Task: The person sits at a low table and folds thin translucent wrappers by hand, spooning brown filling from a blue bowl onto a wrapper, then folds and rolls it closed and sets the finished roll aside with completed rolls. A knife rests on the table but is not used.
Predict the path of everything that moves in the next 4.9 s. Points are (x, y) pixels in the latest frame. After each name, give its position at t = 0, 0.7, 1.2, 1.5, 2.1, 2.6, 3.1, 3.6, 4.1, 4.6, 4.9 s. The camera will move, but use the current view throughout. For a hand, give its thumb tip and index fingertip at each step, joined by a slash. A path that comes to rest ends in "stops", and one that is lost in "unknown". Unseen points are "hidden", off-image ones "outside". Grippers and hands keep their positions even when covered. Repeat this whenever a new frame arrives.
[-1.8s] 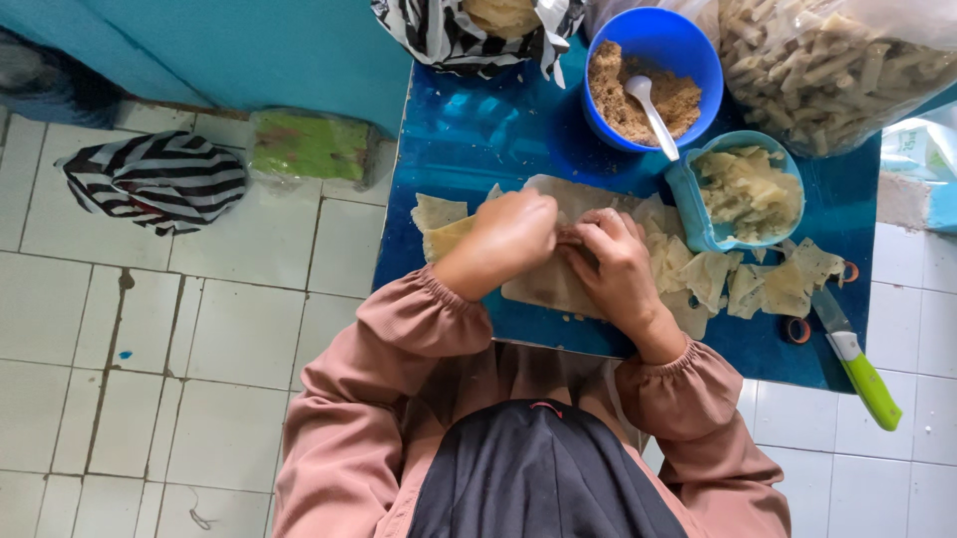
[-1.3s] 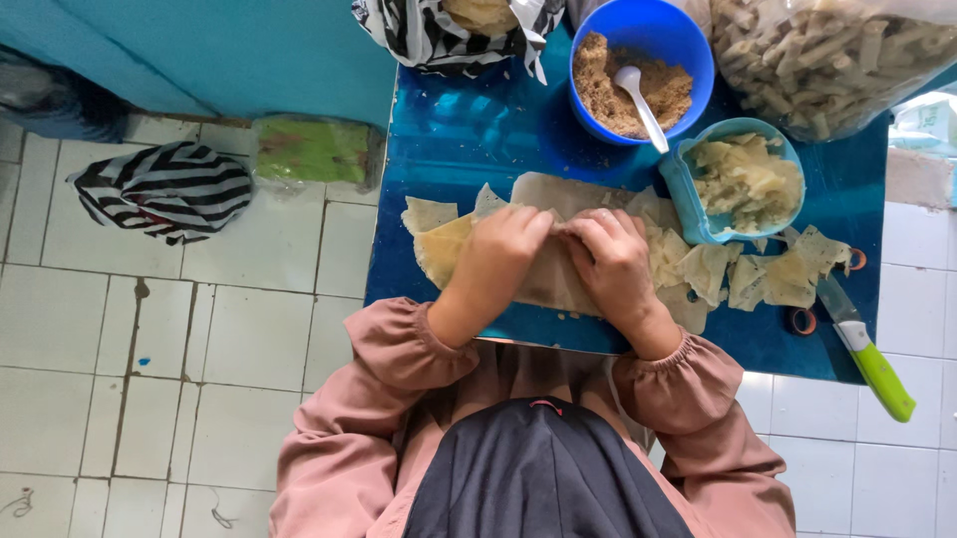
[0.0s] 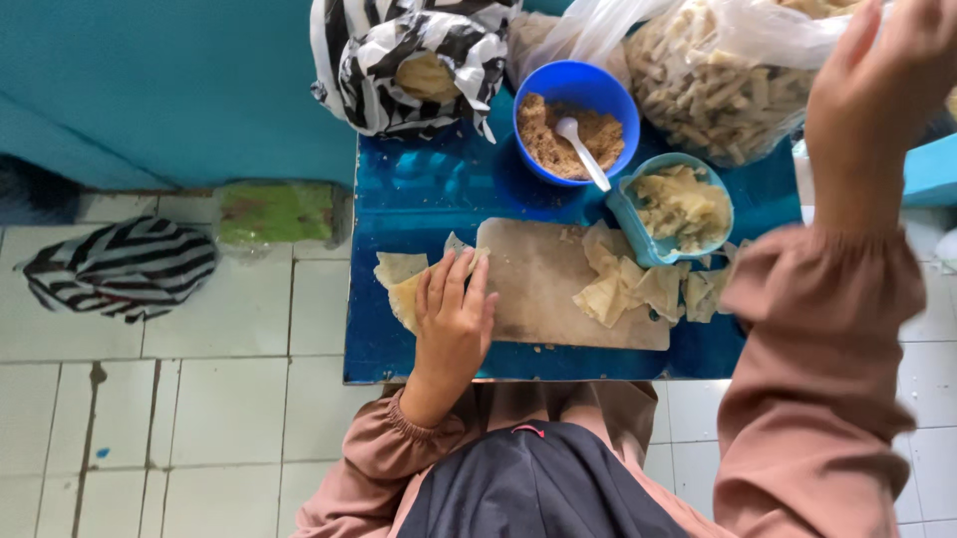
translucent triangular wrapper: (607, 294) (602, 270) (529, 273) (546, 288) (532, 278) (535, 293) (529, 275) (521, 268) stops
small torn wrapper piece: (703, 294) (703, 294) (703, 294) (703, 294) (703, 294) (703, 294) (703, 294) (722, 285) (579, 303) (572, 301) (580, 312)
left hand: (492, 295)/(482, 255) (568, 304)/(569, 279) (520, 283)/(535, 279) (533, 302)/(543, 286) (520, 292)/(530, 273) (521, 294)/(521, 276) (515, 276)/(510, 268) (545, 288)/(547, 277) (566, 307)/(563, 303) (558, 300)/(560, 276) (570, 309)/(573, 286)
right hand: (870, 30)/(872, 8) (616, 270)/(608, 262) (562, 315)/(545, 286) (568, 288)/(555, 280) (541, 312)/(539, 284) (552, 290)/(554, 270) (643, 286)/(646, 283) (743, 295)/(736, 291) (603, 311)/(599, 287) (622, 296)/(603, 289) (625, 291)/(622, 278)

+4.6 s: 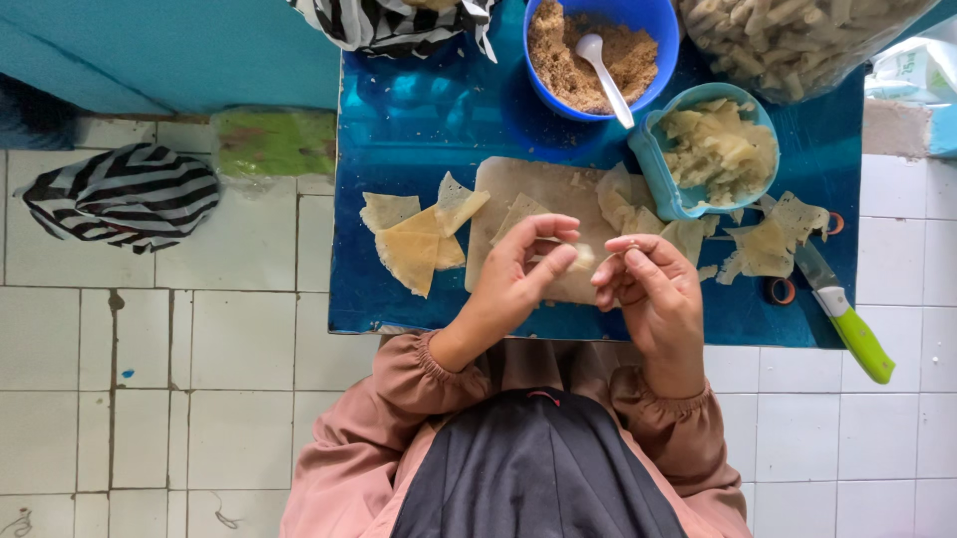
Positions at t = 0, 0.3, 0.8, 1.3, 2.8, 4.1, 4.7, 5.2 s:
translucent triangular wrapper: (522, 214) (522, 214) (522, 214) (522, 214) (538, 227) (537, 225) (515, 246) (515, 241)
pale wrapper piece: (683, 239) (683, 239) (683, 239) (600, 228) (544, 239) (542, 235) (523, 255) (524, 251)
left hand: (565, 257)/(569, 228) (578, 267)/(584, 240) (569, 260)/(573, 236) (531, 257)/(553, 262) (506, 231)/(506, 221) (514, 224)/(501, 216) (506, 230)/(483, 218) (505, 235)/(487, 228)
right hand: (639, 254)/(617, 245) (643, 249)/(641, 233) (689, 252)/(700, 240) (615, 258)/(613, 250) (626, 231)/(625, 222) (660, 202)/(684, 191) (549, 239)/(505, 206) (553, 233)/(517, 196)

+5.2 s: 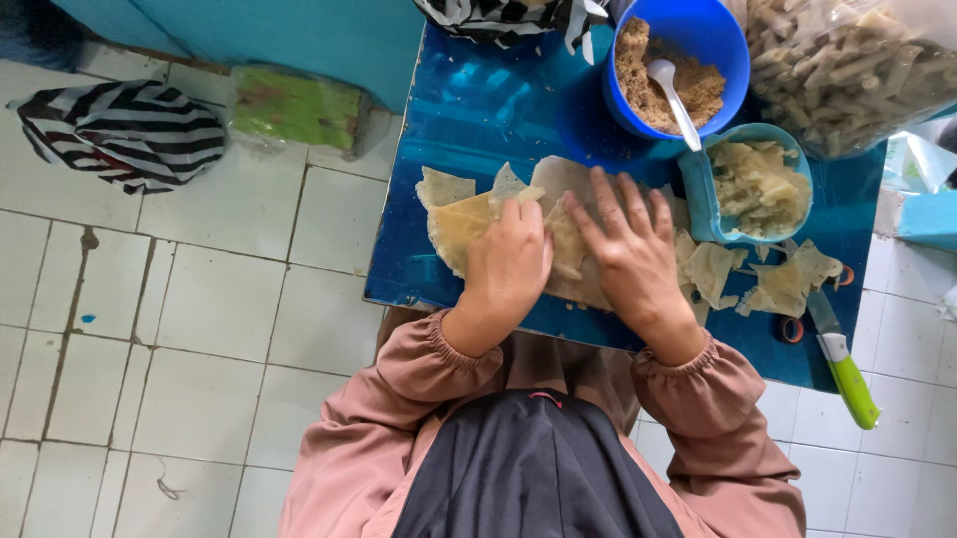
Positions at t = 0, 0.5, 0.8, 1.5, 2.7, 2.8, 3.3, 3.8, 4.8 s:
white plastic spoon: (676, 105) (678, 102) (652, 85) (709, 64) (616, 253) (621, 254) (708, 185) (664, 98) (664, 98)
left hand: (548, 233)/(534, 223) (546, 236)/(542, 222) (555, 241)/(541, 228) (547, 244)/(538, 236) (547, 243)/(538, 241) (550, 243)/(541, 242) (556, 244)/(554, 241) (551, 252)/(577, 232) (541, 268)/(556, 240)
right hand: (596, 238)/(570, 197) (680, 119)/(707, 93) (648, 101)/(642, 86) (771, 35)/(741, 50) (668, 271)/(657, 264) (669, 274)/(659, 263) (785, 218)/(758, 205) (635, 215)/(642, 216) (585, 274)/(576, 247)

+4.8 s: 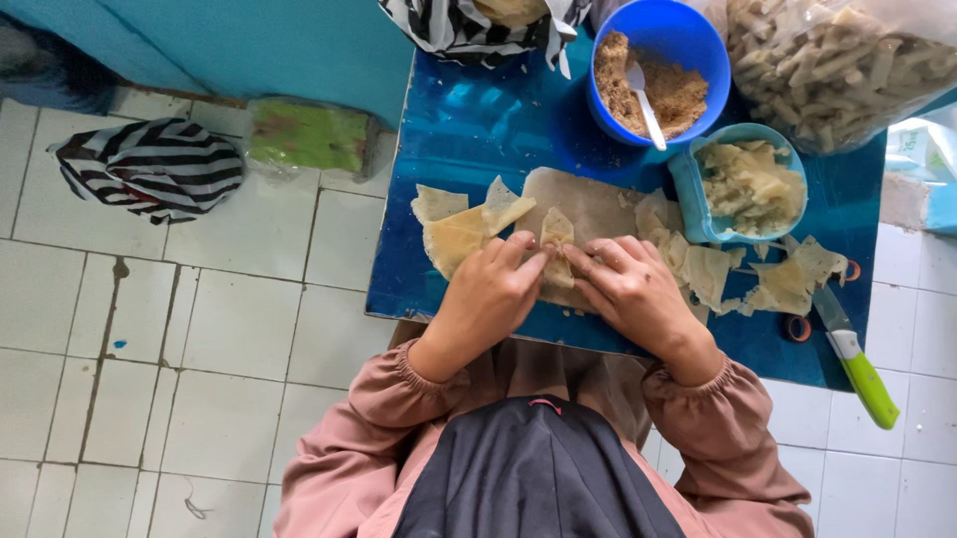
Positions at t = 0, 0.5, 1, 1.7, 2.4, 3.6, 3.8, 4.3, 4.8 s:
translucent triangular wrapper: (558, 248) (559, 243) (555, 232) (552, 225) (550, 221) hidden hidden hidden hidden
yellowish triangular wrapper: (452, 239) (452, 239) (452, 239) (452, 239) (452, 239) (452, 239) (452, 239) (467, 247) (478, 246)
left hand: (535, 277)/(548, 249) (547, 248)/(546, 244) (553, 243)/(543, 239) (547, 231)/(534, 226) (539, 253)/(543, 213) (449, 223)/(434, 186) (448, 225)/(439, 203) (441, 228)/(439, 213) (457, 219)/(464, 190)
right hand: (580, 280)/(569, 254) (577, 254)/(570, 243) (566, 240)/(571, 233) (568, 235)/(566, 229) (571, 246)/(563, 220) outside (693, 163)/(691, 158) (493, 240)/(483, 227) (511, 226)/(512, 212)

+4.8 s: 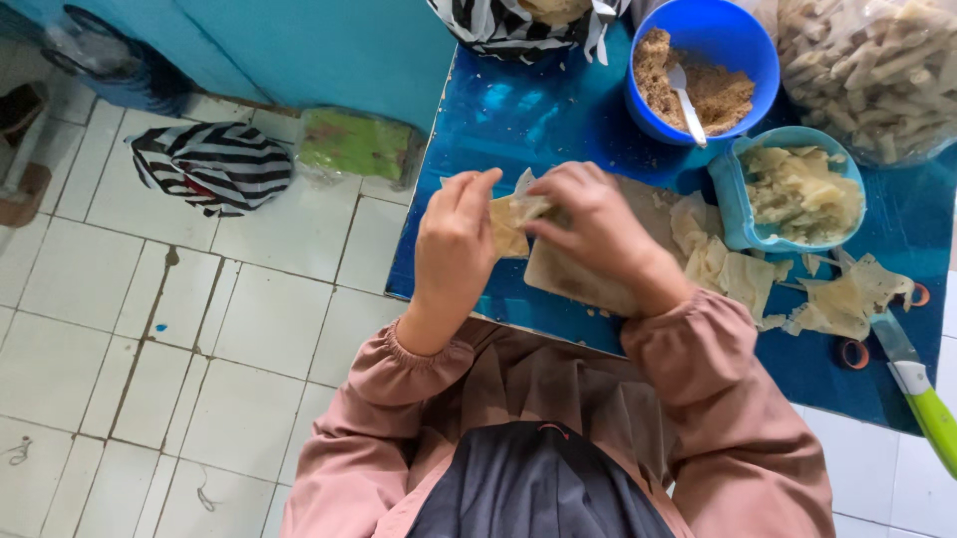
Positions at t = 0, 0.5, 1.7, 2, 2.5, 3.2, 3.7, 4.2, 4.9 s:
translucent wrapper with curled edge: (528, 199) (527, 189) (552, 226) (562, 237) (593, 244) (638, 240) (617, 215) stops
yellowish triangular wrapper: (507, 229) (507, 229) (507, 229) (507, 229) (507, 229) (507, 229) (507, 229) (483, 233) (530, 235)
left hand: (482, 202)/(492, 172) (472, 196)/(484, 176) (532, 216)/(534, 212) (549, 216)/(549, 219) (581, 221)/(571, 230) (636, 242)/(616, 242) (491, 219)/(496, 192) (449, 221)/(449, 209) (526, 245)/(517, 237)
right hand: (537, 218)/(540, 203) (530, 204)/(532, 198) (573, 223)/(575, 207) (611, 213)/(593, 196) (640, 231)/(629, 222) (659, 234)/(662, 205) (590, 259)/(586, 249) (498, 241)/(499, 230) (544, 238)/(540, 228)

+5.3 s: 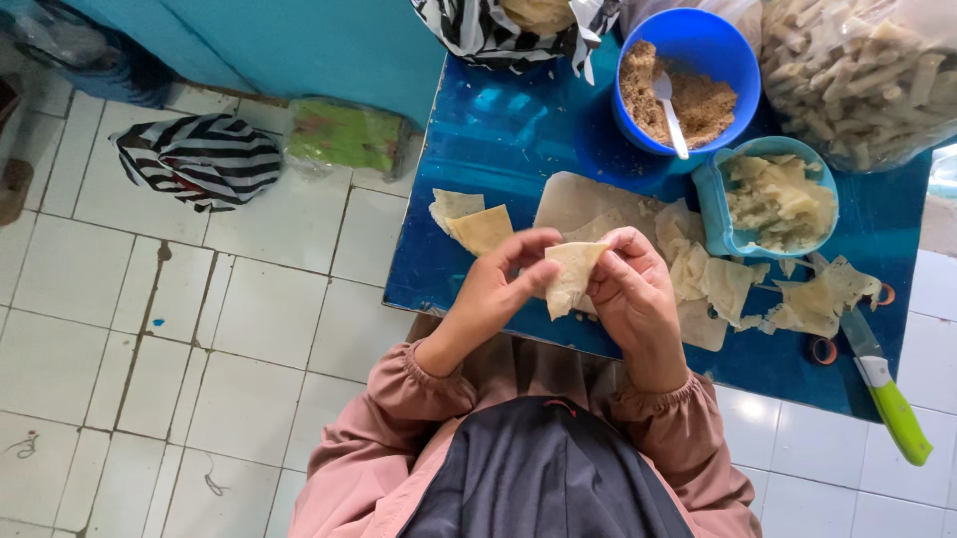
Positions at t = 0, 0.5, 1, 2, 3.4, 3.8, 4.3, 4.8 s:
yellowish triangular wrapper: (571, 273) (570, 269) (575, 253) (571, 260) (550, 292) (583, 378) (595, 276) (605, 256)
left hand: (550, 266)/(556, 243) (553, 259)/(560, 247) (559, 275)/(556, 246) (529, 251)/(534, 240) (535, 291)/(540, 290) (573, 368)/(580, 374) (582, 268)/(585, 253) (580, 245)/(572, 228)
right hand: (609, 254)/(606, 247) (606, 269)/(608, 242) (595, 272)/(616, 249) (613, 255)/(613, 246) (559, 251)/(539, 230) (586, 351)/(560, 331) (612, 273)/(616, 249) (646, 245)/(655, 229)

